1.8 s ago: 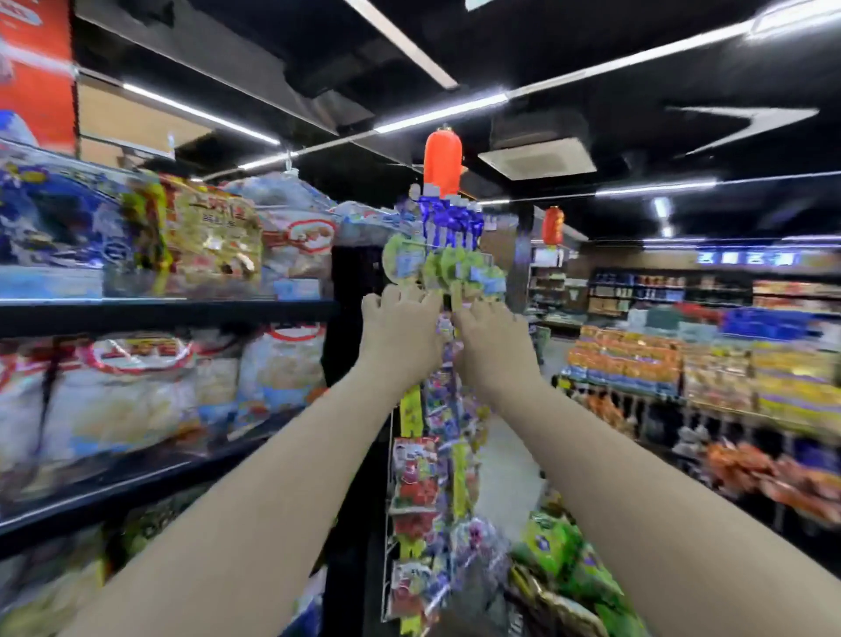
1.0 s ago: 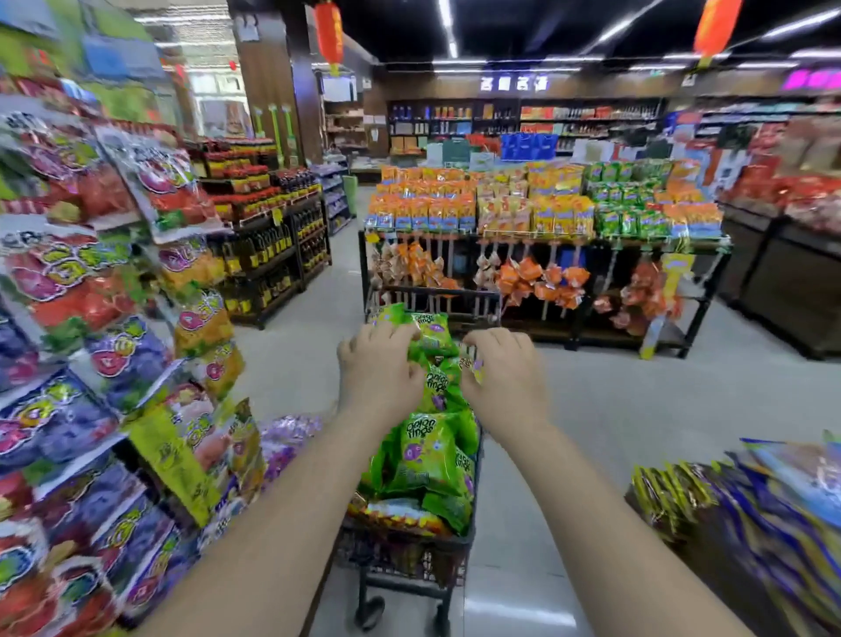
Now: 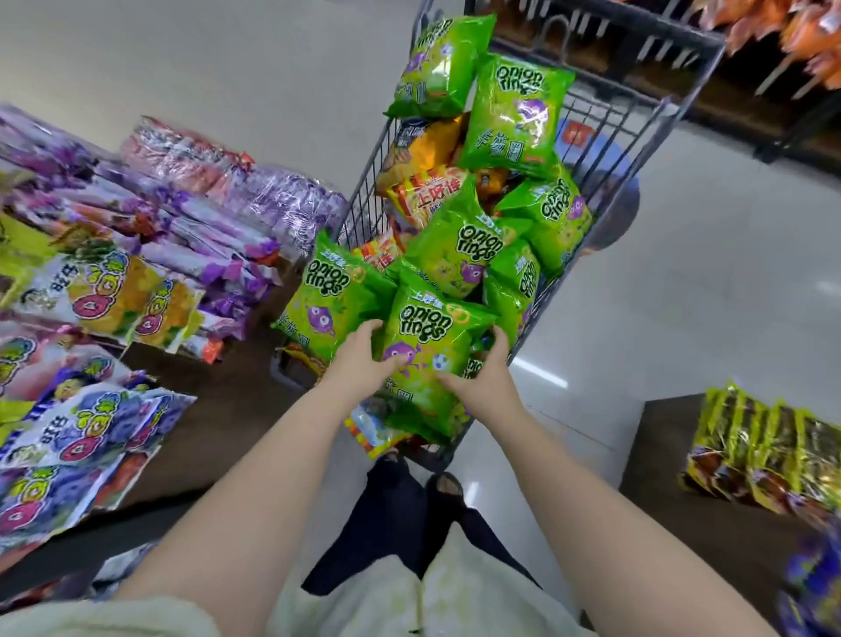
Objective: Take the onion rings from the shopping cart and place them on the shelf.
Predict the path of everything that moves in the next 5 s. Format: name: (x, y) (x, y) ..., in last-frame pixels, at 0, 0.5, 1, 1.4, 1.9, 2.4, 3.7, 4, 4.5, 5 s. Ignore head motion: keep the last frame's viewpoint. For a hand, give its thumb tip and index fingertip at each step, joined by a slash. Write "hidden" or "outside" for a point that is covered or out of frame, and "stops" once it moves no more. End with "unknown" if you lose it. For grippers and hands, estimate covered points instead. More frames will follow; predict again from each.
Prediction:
green onion rings bag: (431, 344) (438, 338) (229, 388) outside hidden hidden hidden hidden hidden hidden
left hand: (409, 358)/(380, 325) (422, 358)/(391, 332) (235, 505)/(195, 455) outside unknown
right hand: (433, 372)/(493, 325) (446, 355)/(481, 310) (279, 432)/(274, 359) outside unknown

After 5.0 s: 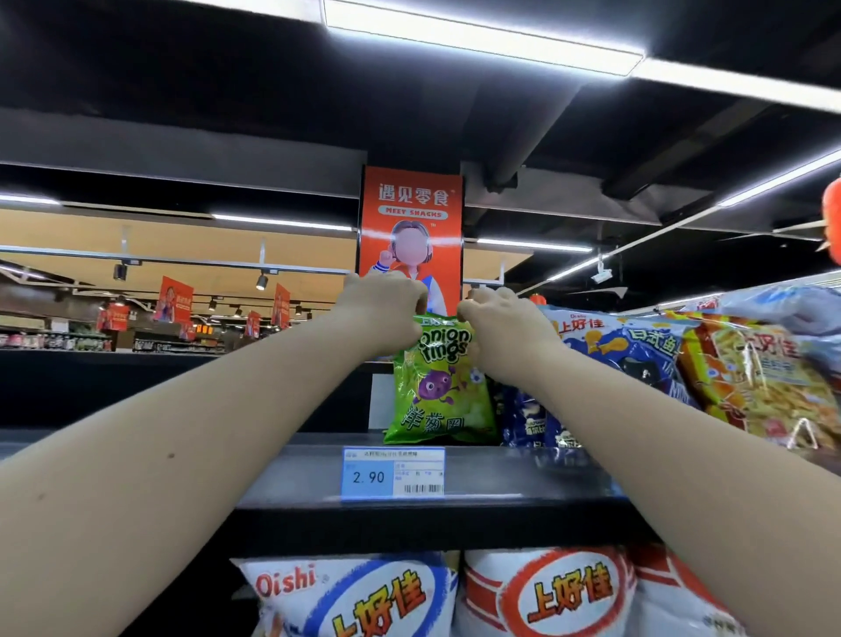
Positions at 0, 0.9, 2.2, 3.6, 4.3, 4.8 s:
left hand: (415, 320)/(419, 304) outside unknown
right hand: (473, 340)/(460, 310) outside unknown

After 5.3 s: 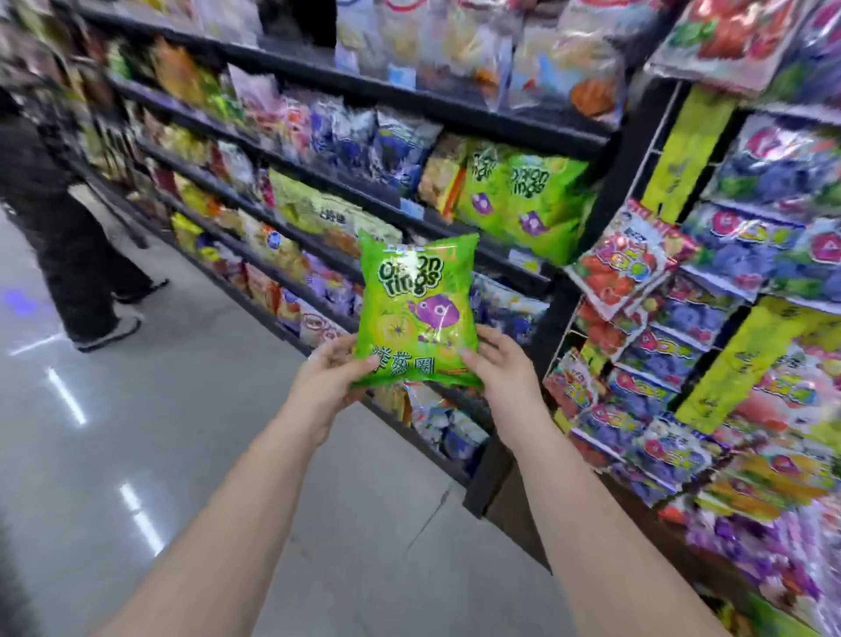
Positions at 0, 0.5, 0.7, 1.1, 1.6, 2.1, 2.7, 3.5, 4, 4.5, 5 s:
green onion rings bag: (418, 310) (228, 40) outside outside outside outside outside outside stops
left hand: (377, 361)/(369, 345) (202, 89)/(190, 80) (207, 6)/outside outside outside outside outside outside (463, 163)/(485, 153) (523, 435)/(559, 446) (698, 613)/(730, 634)
right hand: (458, 357)/(469, 334) (272, 96)/(280, 61) (274, 7)/outside outside outside outside outside outside (460, 201)/(481, 176) (504, 487)/(535, 487) outside

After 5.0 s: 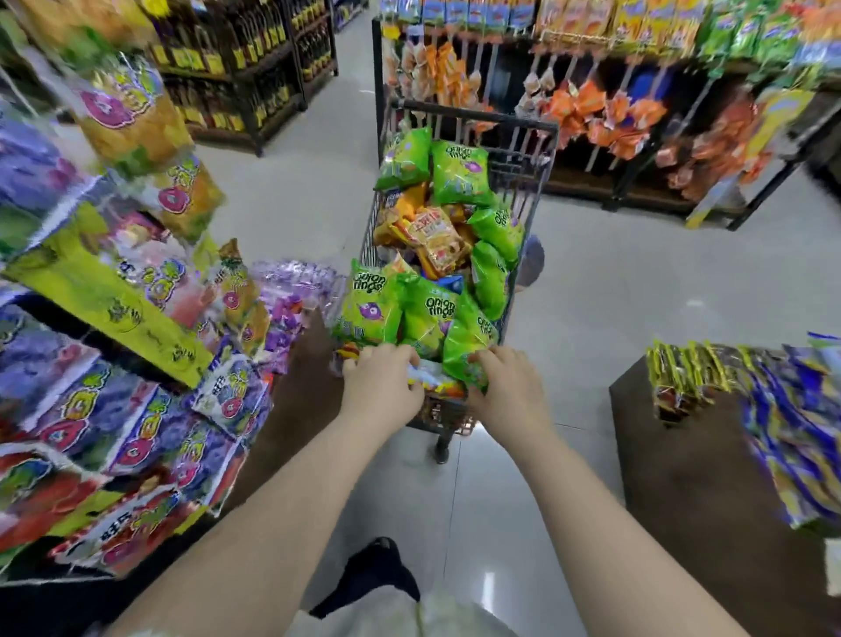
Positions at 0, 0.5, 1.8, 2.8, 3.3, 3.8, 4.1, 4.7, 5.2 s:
green onion rings bag: (469, 340) (474, 323) (420, 297) outside hidden hidden hidden hidden hidden
left hand: (415, 379)/(416, 359) (460, 337)/(439, 325) (438, 293)/(389, 317) outside unknown
right hand: (476, 398)/(473, 369) (484, 342)/(482, 327) (446, 281)/(440, 274) outside unknown

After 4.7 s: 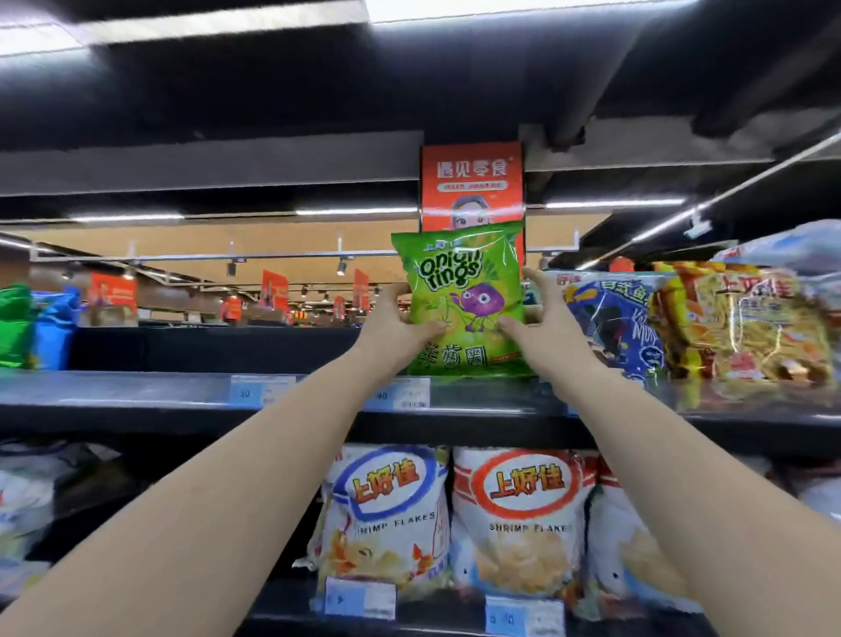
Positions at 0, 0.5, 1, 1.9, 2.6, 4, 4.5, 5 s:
green onion rings bag: (464, 301) (462, 316) (467, 324) (460, 313) stops
left hand: (445, 323)/(415, 287) (441, 319)/(407, 293) (444, 312)/(411, 299) outside unknown
right hand: (496, 315)/(519, 263) (487, 333)/(501, 287) (490, 319)/(510, 287) outside unknown

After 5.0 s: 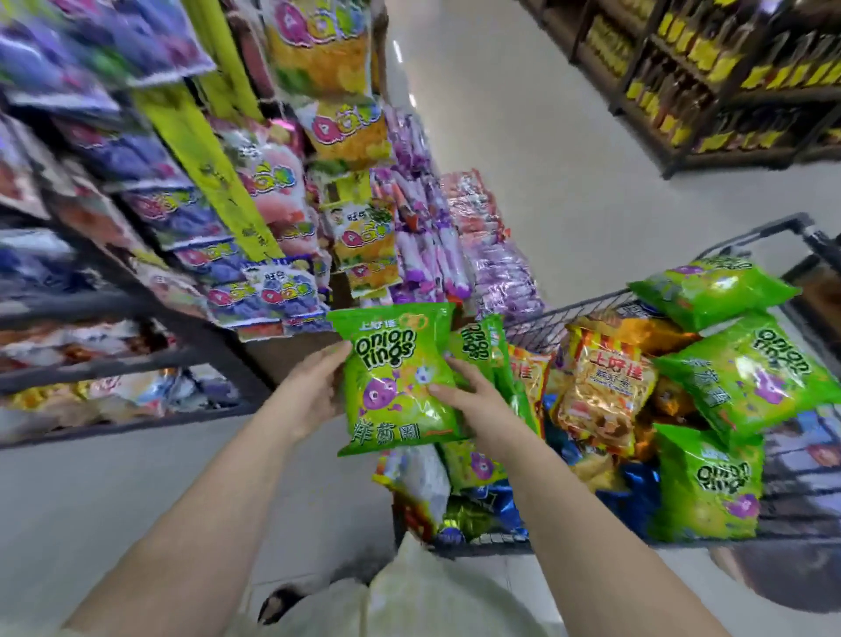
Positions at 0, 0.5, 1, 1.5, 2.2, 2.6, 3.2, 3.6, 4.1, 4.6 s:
green onion rings bag: (397, 377) outside outside hidden hidden outside outside outside outside hidden
left hand: (356, 344)/(369, 349) outside outside unknown
right hand: (423, 390)/(435, 362) outside outside unknown

